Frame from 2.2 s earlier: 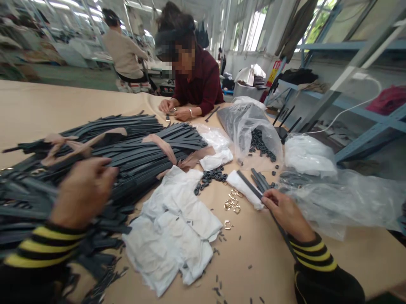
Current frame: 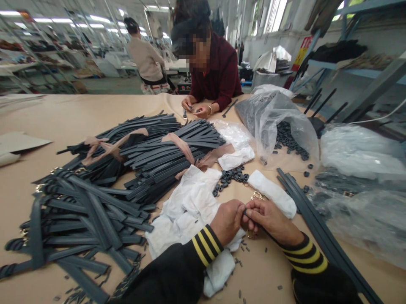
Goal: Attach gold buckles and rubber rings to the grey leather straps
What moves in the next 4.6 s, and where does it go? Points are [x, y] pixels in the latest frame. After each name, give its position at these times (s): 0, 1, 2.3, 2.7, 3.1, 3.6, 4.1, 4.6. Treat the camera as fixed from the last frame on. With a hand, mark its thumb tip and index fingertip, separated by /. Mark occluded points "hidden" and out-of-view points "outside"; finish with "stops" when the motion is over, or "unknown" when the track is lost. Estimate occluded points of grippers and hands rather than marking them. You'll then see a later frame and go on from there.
grey leather strap: [245, 217] [245, 199] [242, 208] [245, 204] [248, 201] [252, 196] [268, 187] [253, 198]
gold buckle: hidden hidden hidden hidden hidden hidden [253, 205] [240, 204]
left hand: [244, 206]/[247, 213] [236, 194]/[232, 198] [240, 205]/[240, 205] unknown
right hand: [245, 210]/[245, 216] [248, 203]/[246, 211] unknown

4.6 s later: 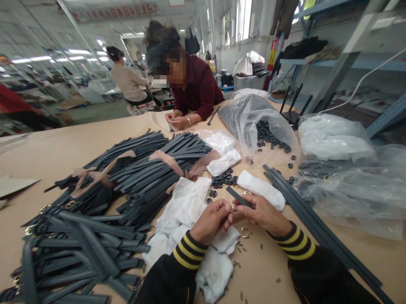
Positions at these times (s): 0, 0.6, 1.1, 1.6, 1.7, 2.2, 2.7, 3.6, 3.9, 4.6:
grey leather strap: [240, 199] [237, 203] [235, 201] [233, 214] [233, 214] [231, 212] [229, 212] [233, 211] [234, 212] [231, 215]
left hand: [232, 204]/[231, 212] [233, 210]/[230, 213] [228, 205]/[226, 207] [224, 203]/[224, 203] [225, 204]/[227, 205] [230, 206]/[227, 207] [229, 206]/[226, 210] [228, 206]/[224, 208] [226, 203]/[223, 206] [230, 208]/[227, 211]
right hand: [238, 207]/[234, 206] [233, 212]/[238, 215] [236, 203]/[234, 202] [237, 216]/[233, 223] [237, 216]/[233, 222] [232, 214]/[233, 219] [230, 213]/[232, 221] [231, 211]/[231, 207] [232, 212]/[227, 210] [232, 213]/[232, 211]

